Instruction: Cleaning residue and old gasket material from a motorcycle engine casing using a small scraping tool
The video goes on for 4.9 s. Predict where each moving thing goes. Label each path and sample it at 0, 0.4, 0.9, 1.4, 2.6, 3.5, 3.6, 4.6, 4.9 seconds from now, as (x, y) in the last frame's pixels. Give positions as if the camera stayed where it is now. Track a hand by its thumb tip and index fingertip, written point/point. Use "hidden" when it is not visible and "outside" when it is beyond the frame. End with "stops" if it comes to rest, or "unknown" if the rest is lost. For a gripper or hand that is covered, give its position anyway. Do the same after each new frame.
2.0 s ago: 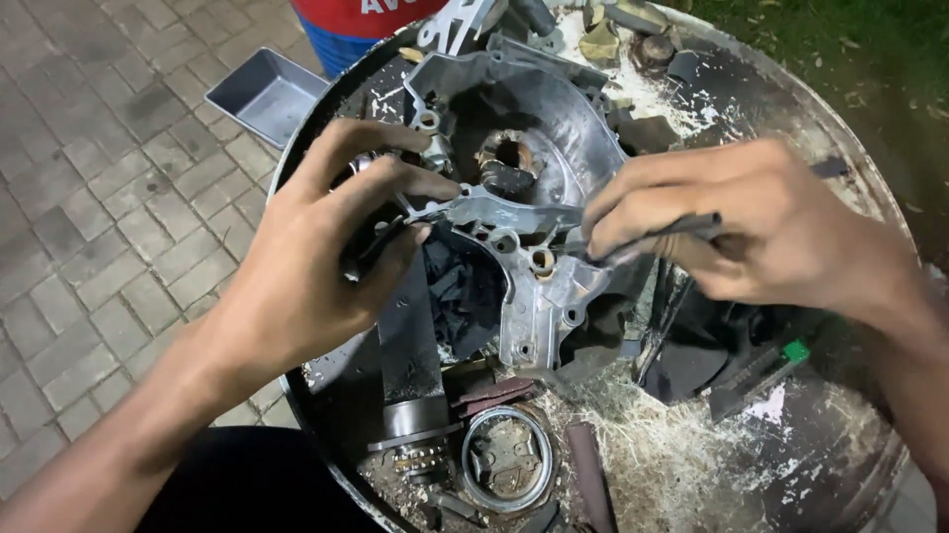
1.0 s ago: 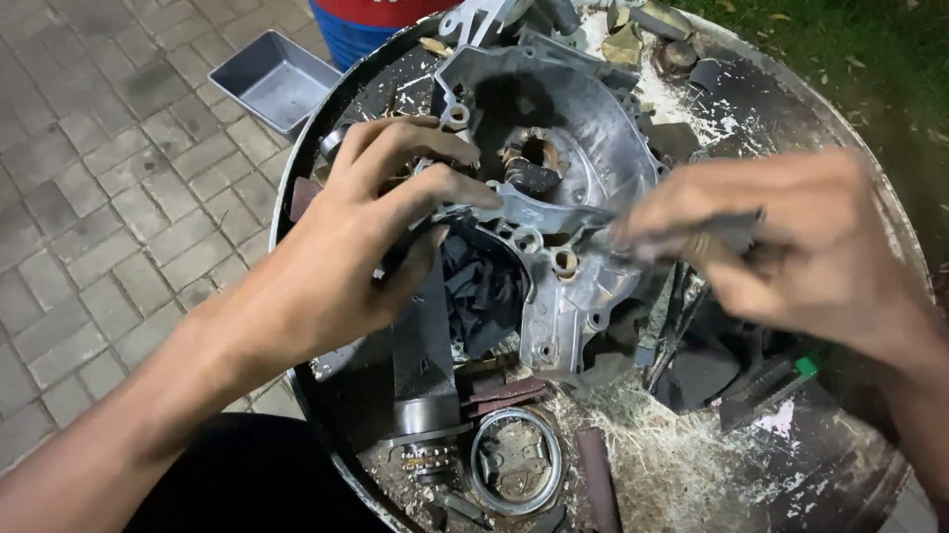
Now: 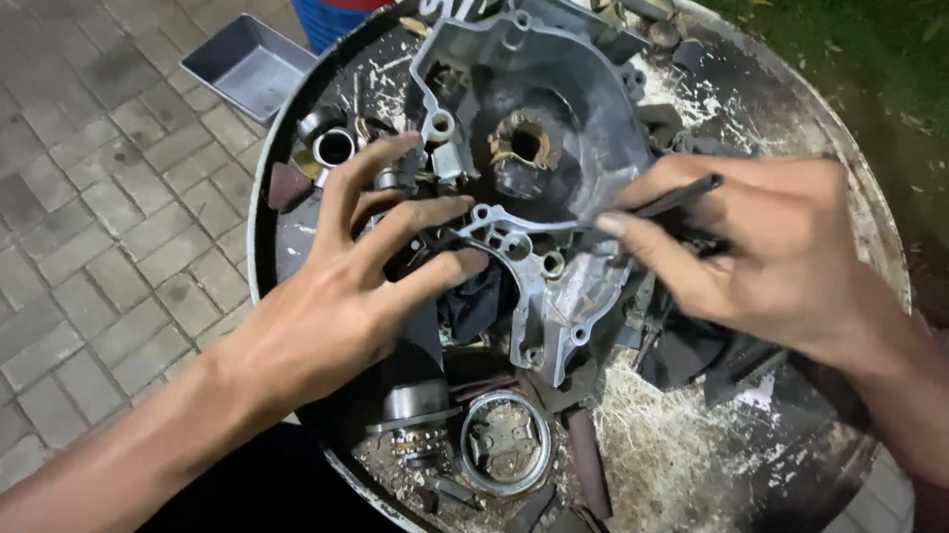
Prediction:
thin dark scraping tool: (661, 206) (654, 230) (642, 254) (620, 292) (641, 254) (679, 274) (682, 275) (787, 279) (687, 271)
left hand: (427, 293)/(477, 224) (462, 263)/(472, 214) (456, 265)/(470, 213) (463, 264)/(470, 218) (377, 285)/(470, 270) (371, 280)/(473, 271) (371, 276)/(469, 276) (384, 276)/(476, 273) (409, 269)/(472, 264)
right hand: (612, 240)/(618, 223) (610, 244)/(618, 234) (603, 268)/(604, 265) (596, 286)/(599, 282) (612, 254)/(611, 248) (648, 288)/(615, 265) (651, 290)/(620, 266) (724, 253)/(685, 269) (729, 326)/(630, 264)

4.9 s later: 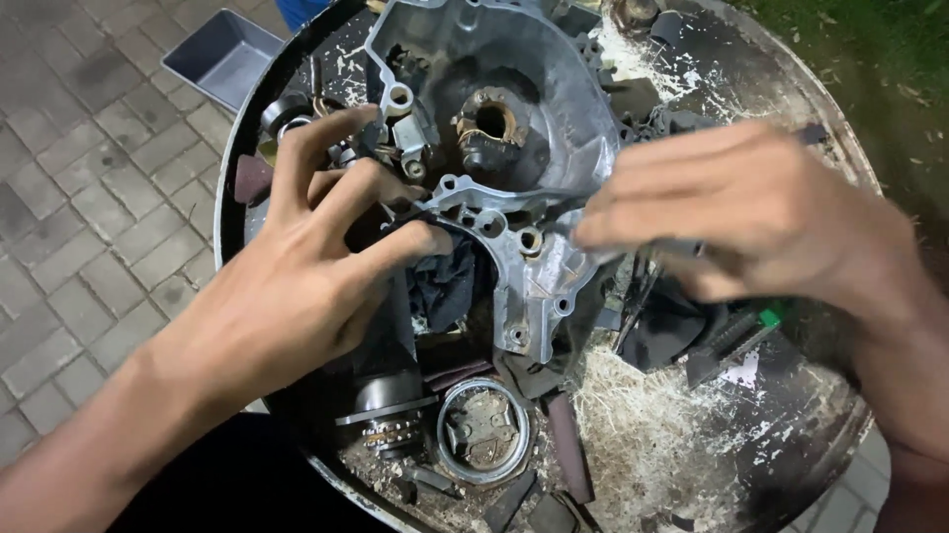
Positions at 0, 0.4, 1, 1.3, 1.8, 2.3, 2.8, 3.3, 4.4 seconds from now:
grey metal engine casing: (497, 154) (500, 156) (523, 148) (545, 148) (535, 152) (520, 162) (504, 197) (507, 194) (510, 191)
thin dark scraping tool: (645, 243) (644, 233) (697, 58) (714, 44) (666, 76) (644, 71) (622, 66) (592, 152) (638, 253)
left hand: (369, 255)/(431, 247) (374, 254)/(432, 249) (377, 251)/(467, 199) (499, 209)/(568, 183) (491, 205)/(569, 198) (434, 263)/(484, 170) (412, 318)/(501, 225) (433, 312)/(502, 221) (433, 314)/(503, 219)
right hand: (684, 297)/(593, 240) (646, 265)/(586, 231) (647, 82)/(635, 96) (669, 59)/(639, 75) (640, 75)/(618, 87) (590, 124)/(587, 62) (666, 91)/(606, 104) (610, 154)/(582, 145) (638, 241)/(621, 278)

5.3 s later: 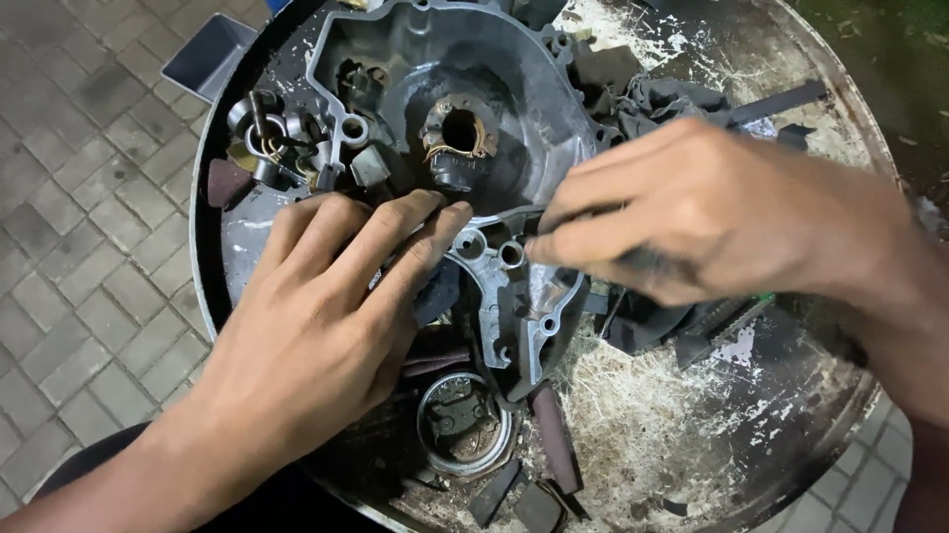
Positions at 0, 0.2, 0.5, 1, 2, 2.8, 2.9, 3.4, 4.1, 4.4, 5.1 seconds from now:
grey metal engine casing: (466, 175) (465, 172) (468, 172) (468, 171) (441, 178) (438, 180) (438, 180) (449, 167) (456, 167) (461, 167) (467, 168)
thin dark scraping tool: (615, 258) (619, 266) (626, 244) (622, 237) (559, 190) (655, 68) (649, 67) (693, 157) (643, 227) (638, 208) (633, 231)
left hand: (401, 307)/(455, 204) (402, 306)/(456, 204) (408, 304)/(456, 204) (408, 299)/(459, 201) (398, 270)/(398, 264) (366, 217)/(393, 216) (388, 223)/(411, 199) (376, 306)/(428, 262) (372, 300)/(421, 265) (375, 304)/(428, 272) (376, 301)/(439, 290)
right hand: (584, 228)/(570, 273) (594, 220)/(563, 268) (592, 221)/(575, 265) (592, 216)/(567, 262) (568, 233)/(564, 180) (576, 129)/(582, 100) (578, 142)/(579, 104) (647, 184)/(611, 186) (621, 264)/(596, 221) (633, 274)/(597, 217) (647, 297)/(592, 224)

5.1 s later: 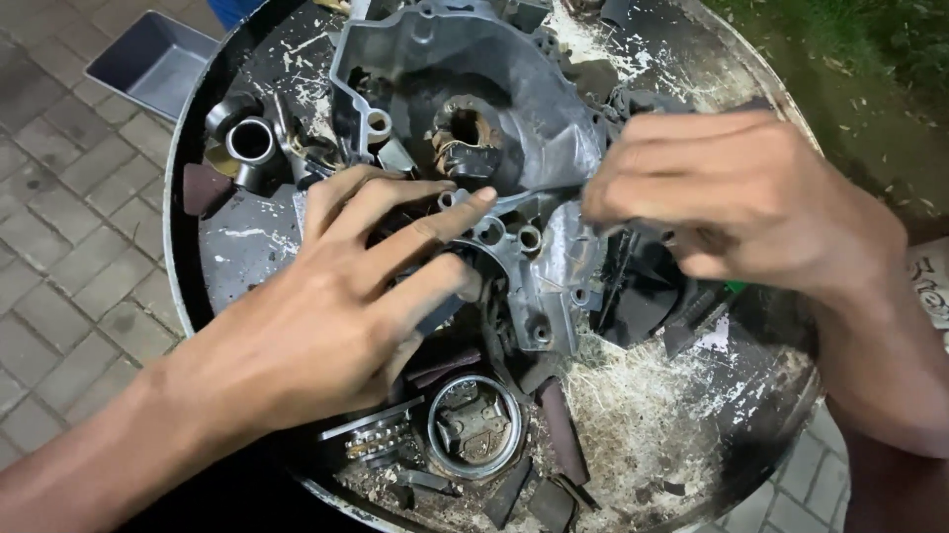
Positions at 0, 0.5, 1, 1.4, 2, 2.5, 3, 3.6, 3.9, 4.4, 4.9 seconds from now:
thin dark scraping tool: (652, 228) (666, 172) (679, 210) (674, 210) (644, 207) (648, 240) (649, 243) (644, 261) (650, 228) (633, 245) (634, 251)
left hand: (387, 307)/(457, 291) (391, 295)/(451, 313) (395, 300)/(440, 309) (391, 305)/(447, 307) (395, 308)/(436, 296) (416, 309)/(440, 319) (420, 303)/(452, 319) (424, 312)/(442, 326) (379, 295)/(443, 312) (392, 312)/(447, 316) (419, 315)/(453, 329)
right hand: (683, 286)/(602, 223) (677, 172)/(625, 197) (662, 242)/(621, 225) (711, 285)/(618, 231) (661, 206)/(616, 215) (655, 260)/(611, 245) (707, 316)/(626, 266) (682, 235)/(627, 261) (713, 219)/(642, 259) (688, 229)/(608, 245) (709, 216)/(630, 248)

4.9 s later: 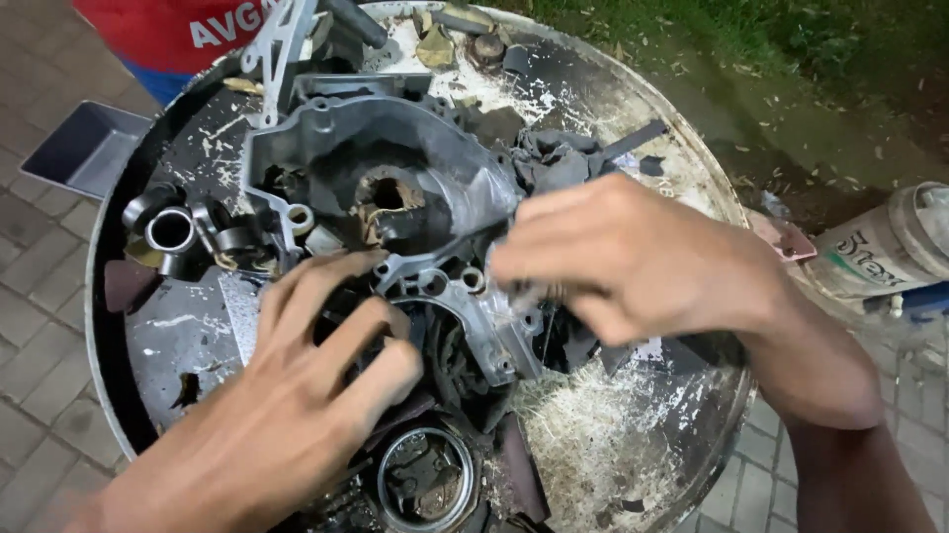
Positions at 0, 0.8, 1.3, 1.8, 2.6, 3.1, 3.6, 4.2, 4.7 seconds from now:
thin dark scraping tool: (537, 289) hidden hidden hidden (572, 296) (545, 307) (530, 326) (526, 327) (525, 309)
left hand: (353, 377)/(388, 386) (358, 375)/(403, 389) (362, 382)/(412, 388) (362, 382)/(413, 387) (358, 384)/(409, 388) (367, 384)/(410, 390) (369, 376)/(416, 390) (383, 396)/(421, 392) (306, 245)/(200, 138)
right hand: (595, 247)/(533, 286) (595, 285)/(532, 318) (595, 293)/(527, 328) (585, 293)/(545, 341) (586, 277)/(555, 299) (548, 289)/(536, 305) (545, 280)/(547, 325) (553, 300)/(542, 323) (557, 289)/(566, 312)

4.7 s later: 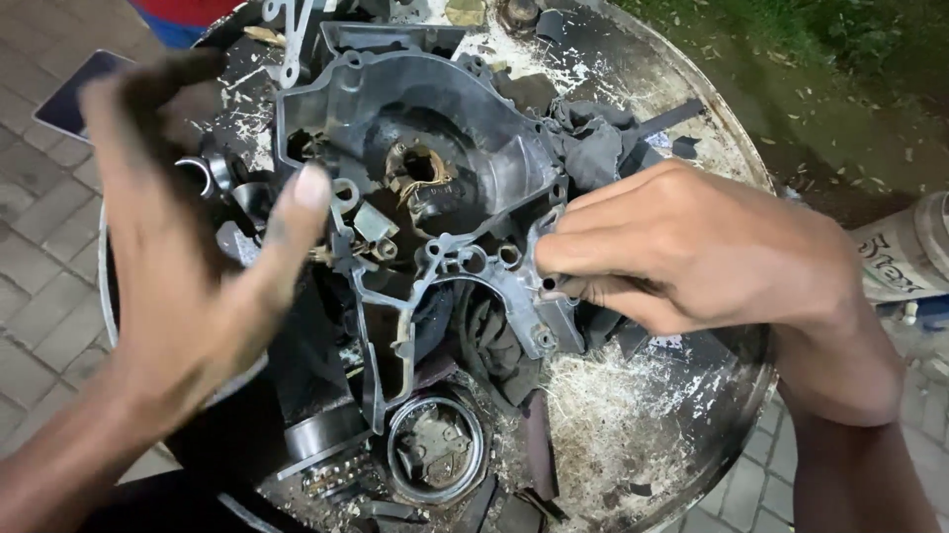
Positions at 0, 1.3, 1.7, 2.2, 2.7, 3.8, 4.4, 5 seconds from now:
grey metal engine casing: (424, 210) (442, 209) (441, 210) (439, 210) (443, 204) (443, 211) (440, 217) (442, 220)
thin dark scraping tool: (552, 284) (563, 287) (580, 259) (626, 191) (612, 185) (660, 140) (614, 209) (607, 191)
left hand: (332, 198)/(225, 75) (368, 231)/(285, 78) (368, 229)/(290, 78) (380, 253)/(291, 82) (375, 244)/(287, 73) (364, 244)/(279, 71) (370, 244)/(285, 69) (370, 245)/(291, 68)
right hand: (587, 266)/(595, 290) (605, 264)/(558, 289) (589, 259)/(567, 281) (587, 237)/(573, 217) (580, 220)/(563, 220) (609, 195)/(593, 196) (580, 226)/(563, 232) (571, 225)/(553, 230)

